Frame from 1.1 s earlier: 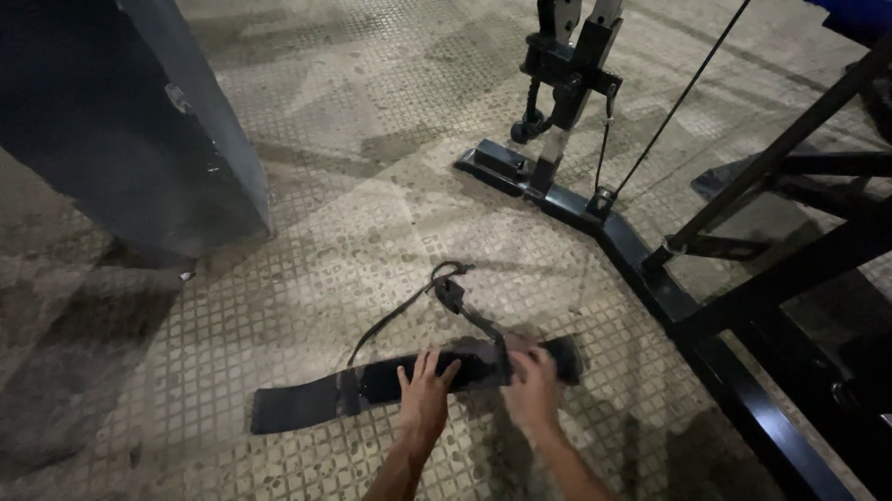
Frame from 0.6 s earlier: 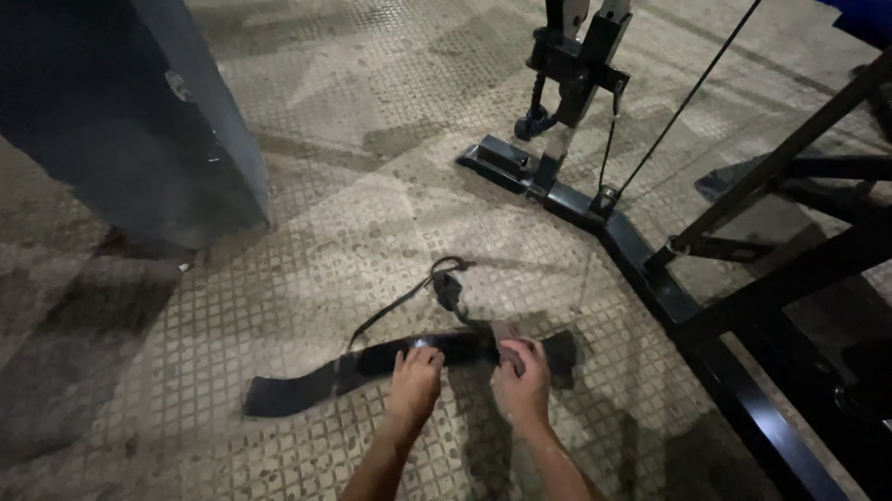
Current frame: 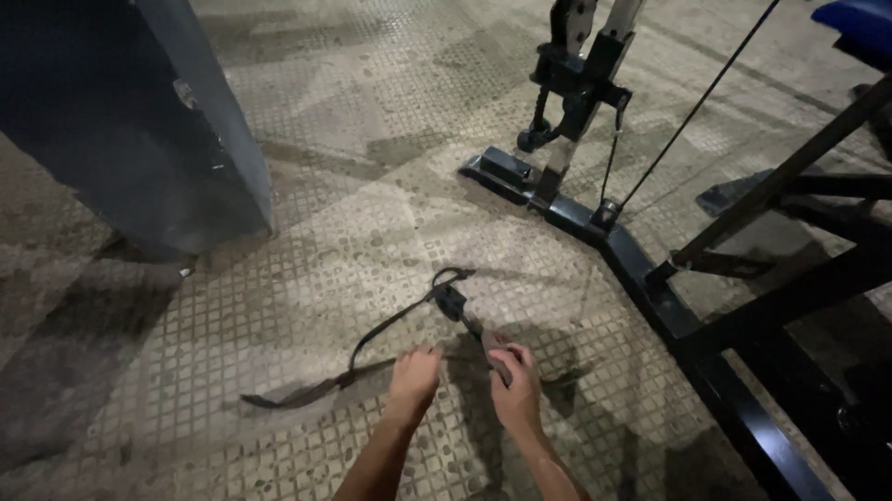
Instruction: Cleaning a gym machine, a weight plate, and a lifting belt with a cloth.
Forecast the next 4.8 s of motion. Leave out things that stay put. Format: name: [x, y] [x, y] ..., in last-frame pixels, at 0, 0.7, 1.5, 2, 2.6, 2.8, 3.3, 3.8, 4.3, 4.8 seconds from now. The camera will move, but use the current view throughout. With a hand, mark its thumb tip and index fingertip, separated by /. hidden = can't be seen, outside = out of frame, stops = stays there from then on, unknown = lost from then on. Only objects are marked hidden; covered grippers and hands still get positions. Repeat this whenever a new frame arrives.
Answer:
brownish-gray cleaning cloth: [496, 352] [492, 340] [484, 348] [495, 347] [539, 326] [543, 336] [524, 346] [538, 337] stops
left hand: [432, 365]/[438, 354] [406, 359]/[410, 357] [420, 405]/[432, 376] [422, 402]/[433, 374] [433, 410]/[437, 380] [436, 412]/[438, 381] [479, 410]/[476, 379] [494, 398]/[486, 372] stops
right hand: [494, 371]/[493, 355] [499, 368]/[487, 347] [487, 394]/[477, 357] [503, 383]/[501, 356] [533, 349]/[547, 322] [526, 357]/[547, 328] [525, 364]/[533, 340] [535, 355]/[557, 335] [530, 341]/[557, 318] [538, 352]/[541, 325]

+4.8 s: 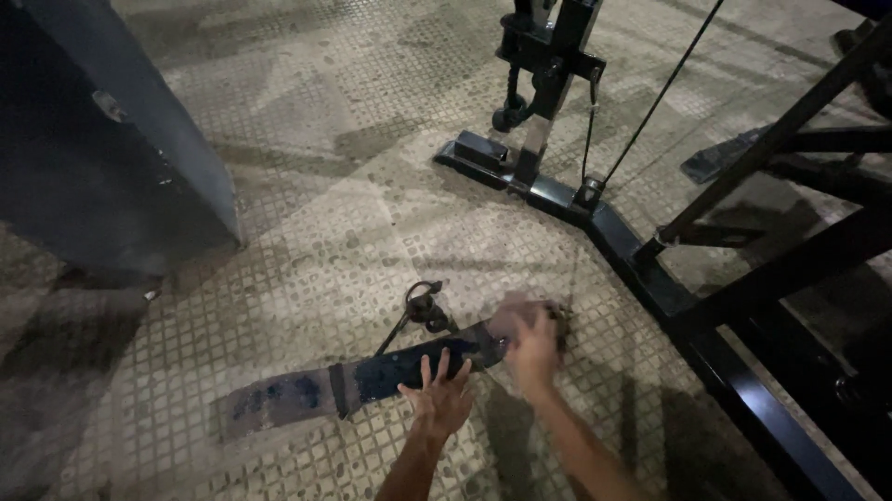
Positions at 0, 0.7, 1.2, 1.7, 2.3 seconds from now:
brownish-gray cleaning cloth: [517, 319] [460, 347] [454, 344] [447, 355] [426, 346]
left hand: [477, 392]/[469, 368] [453, 393]/[451, 372] [454, 399]/[435, 356] [436, 382]/[422, 353] [442, 367]/[421, 346]
right hand: [519, 339]/[520, 312] [465, 377]/[450, 348] [466, 380]/[458, 356] [475, 351]/[461, 344] [444, 359]/[452, 354]

